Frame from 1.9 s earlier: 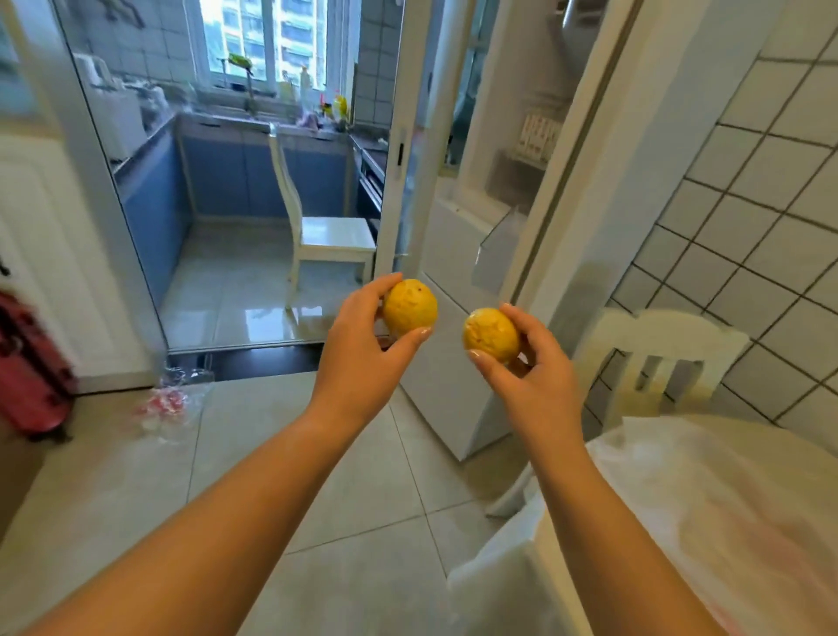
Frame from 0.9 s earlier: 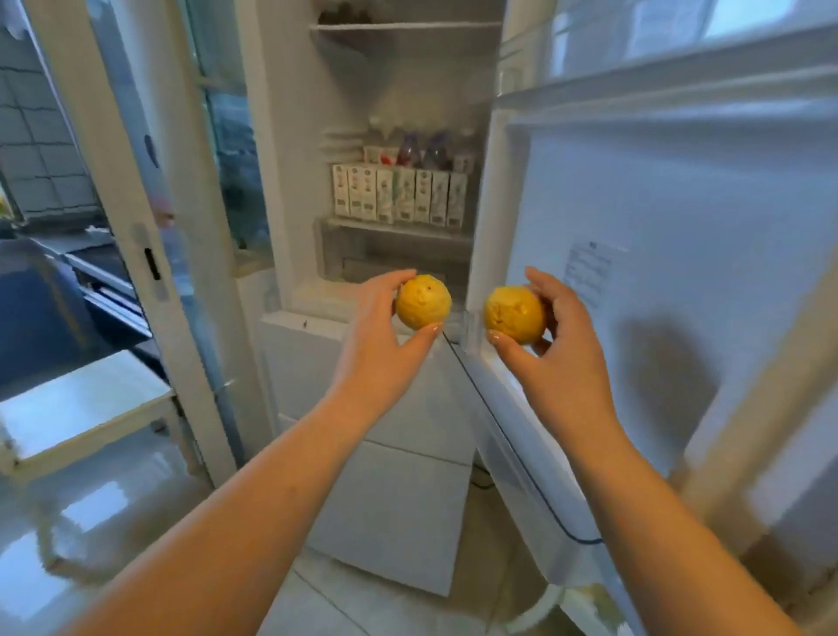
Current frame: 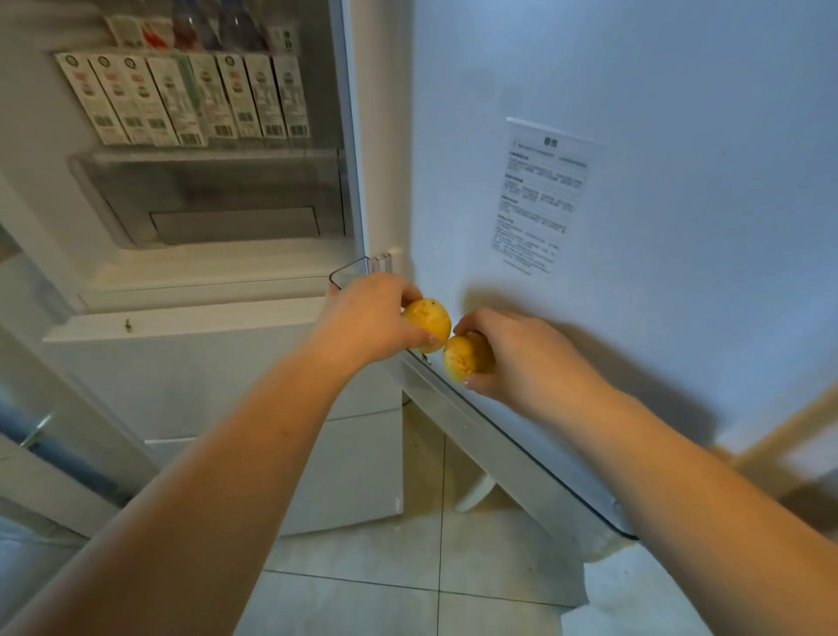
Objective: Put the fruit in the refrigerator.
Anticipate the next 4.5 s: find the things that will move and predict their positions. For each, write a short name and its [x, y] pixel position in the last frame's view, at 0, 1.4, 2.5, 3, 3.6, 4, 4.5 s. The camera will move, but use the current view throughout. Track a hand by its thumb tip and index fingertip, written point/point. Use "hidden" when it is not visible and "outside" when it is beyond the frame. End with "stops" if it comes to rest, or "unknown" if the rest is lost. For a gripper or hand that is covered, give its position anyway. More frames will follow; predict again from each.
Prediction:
left hand: [440, 338]/[426, 302] [439, 436]/[428, 386] outside outside outside outside outside
right hand: [460, 374]/[452, 330] [505, 463]/[505, 379] outside outside outside outside outside

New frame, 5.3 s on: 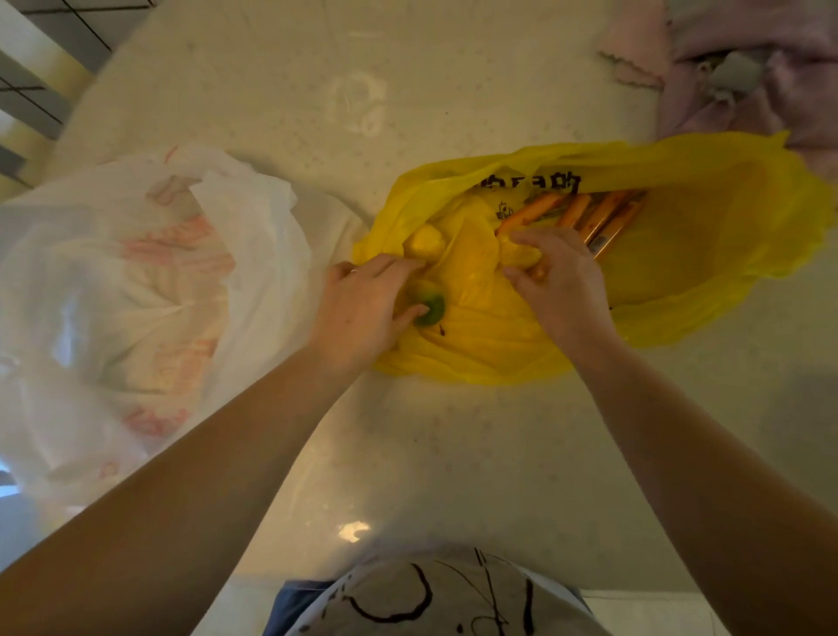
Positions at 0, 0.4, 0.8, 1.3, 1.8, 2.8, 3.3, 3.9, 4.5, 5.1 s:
green passion fruit: [428, 308] [431, 304] [423, 278] [180, 377] outside hidden hidden outside outside outside
yellow passion fruit with stem: [519, 250] [519, 249] [537, 231] [308, 304] outside outside hidden outside outside outside
left hand: [425, 305]/[422, 259] [436, 319]/[435, 271] [441, 300]/[422, 249] [210, 397]/[152, 341] outside unknown
right hand: [503, 268]/[510, 234] [512, 268]/[520, 217] [525, 255]/[547, 199] [295, 364]/[279, 281] outside unknown

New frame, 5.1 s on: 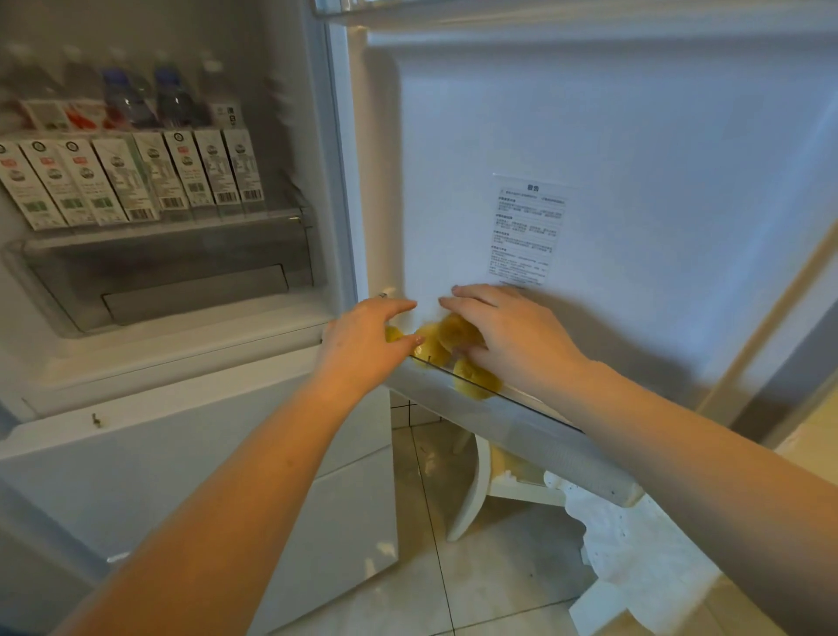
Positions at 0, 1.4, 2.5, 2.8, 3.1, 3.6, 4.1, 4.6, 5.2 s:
oval yellow passion fruit: hidden hidden [752, 333] [752, 333] [752, 333] [752, 333] [744, 332] [746, 331] [784, 305]
mottled yellow passion fruit: hidden hidden hidden hidden hidden hidden [702, 319] [706, 319] [788, 283]
yellow plastic bag: [800, 336] [800, 336] [800, 336] [800, 336] [800, 336] [800, 324] [792, 322] [801, 314] [801, 314]
left hand: [423, 330]/[415, 295] outside outside/[833, 340] [835, 337]/[818, 320] [808, 335]/[778, 309] [769, 341]/[732, 317] [755, 338]/[714, 311] [761, 333]/[731, 325] [798, 310]/[768, 295]
right hand: [458, 340]/[436, 293] outside outside outside [808, 321]/[785, 303] [744, 316]/[721, 310] [725, 329]/[700, 311] [715, 327]/[692, 310] [796, 296]/[776, 271]

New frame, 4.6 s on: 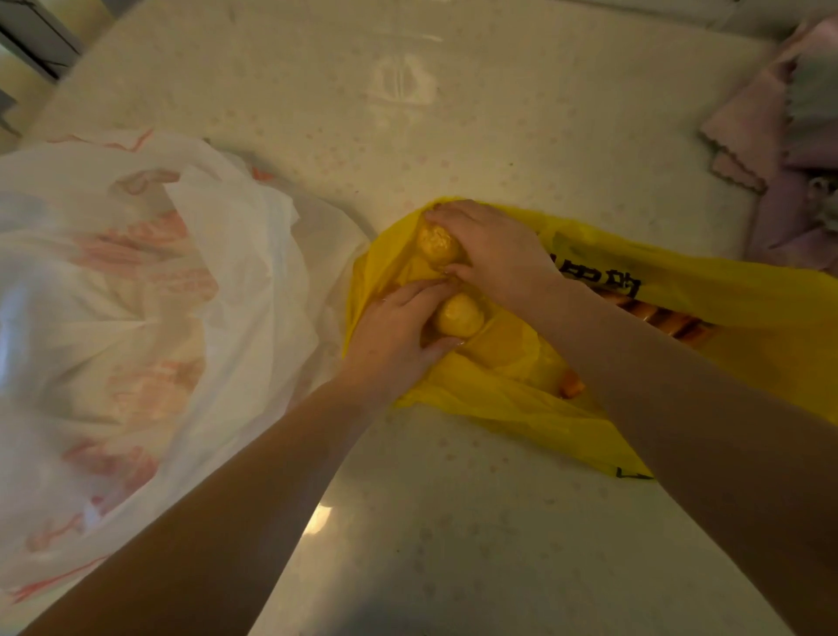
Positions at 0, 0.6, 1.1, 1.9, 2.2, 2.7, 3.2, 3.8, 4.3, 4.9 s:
oval yellow passion fruit: [458, 315] [360, 354] outside hidden hidden hidden hidden hidden hidden hidden
mottled yellow passion fruit: [441, 241] [484, 286] outside hidden hidden hidden hidden hidden hidden hidden
left hand: [466, 338]/[457, 284] [387, 385]/[341, 299] outside unknown
right hand: [445, 268]/[427, 207] [471, 333]/[478, 222] outside unknown

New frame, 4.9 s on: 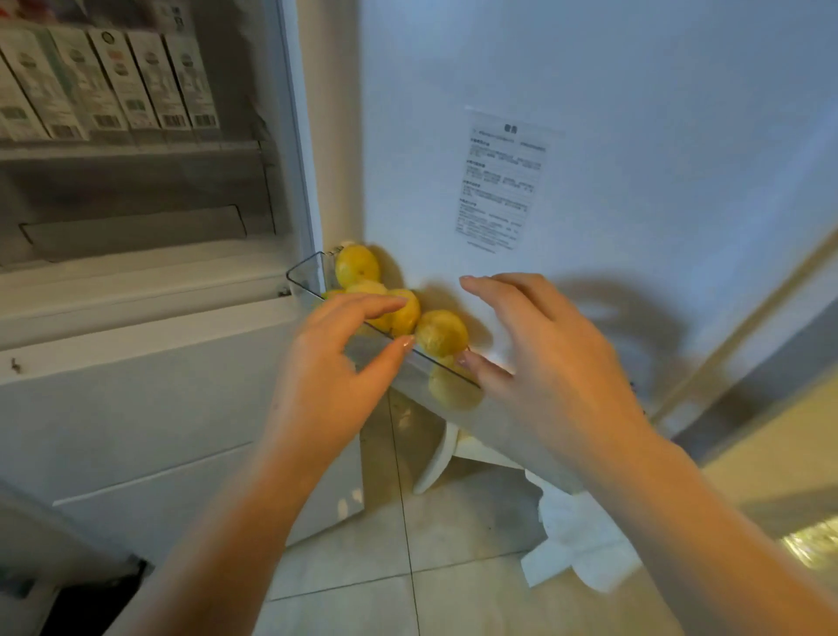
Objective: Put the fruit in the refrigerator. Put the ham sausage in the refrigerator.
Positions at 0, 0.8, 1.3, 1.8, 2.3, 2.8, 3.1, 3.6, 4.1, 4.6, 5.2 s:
pair of orange ham sausages: [767, 308] [767, 308] [767, 308] [767, 308] [767, 308] [767, 308] [766, 305] [766, 306] [766, 310] [777, 310] [791, 286]
pair of orange ham sausages: [788, 311] [788, 311] [788, 311] [788, 311] [788, 311] [788, 311] [779, 318] [779, 321] [791, 321] [796, 327] [829, 276]
left hand: [409, 336]/[410, 295] outside outside outside [827, 325]/[812, 315] [792, 314]/[775, 305] [781, 313]/[766, 312] [774, 316]/[755, 299] [776, 319]/[754, 314] [780, 320]/[771, 316] [806, 288]/[795, 294]
right hand: [455, 356]/[456, 279] outside outside outside outside [808, 317]/[788, 307] [802, 328]/[790, 317] [807, 329]/[783, 311] [800, 310]/[786, 311] [810, 326]/[789, 313] [830, 279]/[831, 283]

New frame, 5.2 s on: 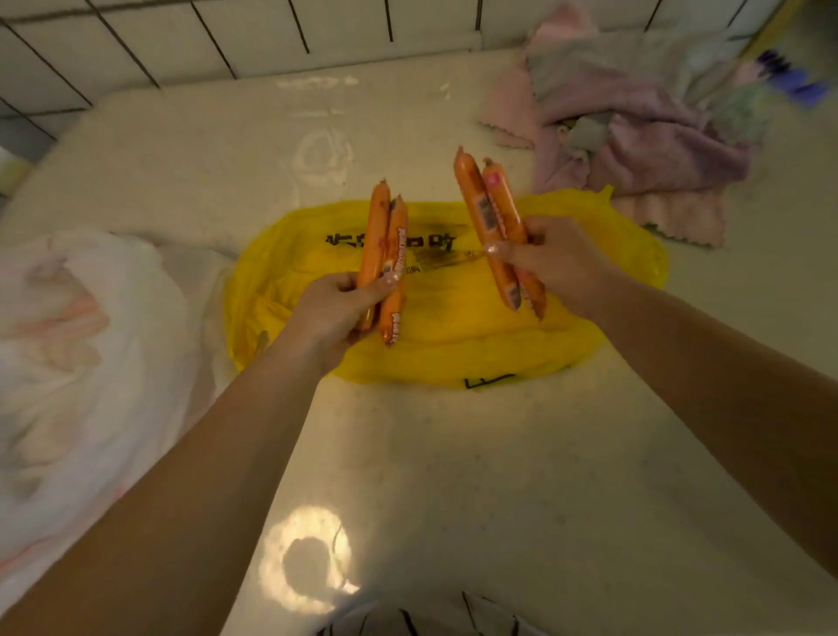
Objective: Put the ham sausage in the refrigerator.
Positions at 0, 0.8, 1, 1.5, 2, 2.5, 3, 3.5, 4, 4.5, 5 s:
pair of orange ham sausages: [385, 262] outside outside hidden hidden hidden outside outside outside outside outside
pair of orange ham sausages: [500, 233] outside outside outside hidden hidden outside outside outside outside outside
left hand: [398, 276]/[393, 281] outside outside unknown
right hand: [485, 247]/[492, 255] outside outside unknown

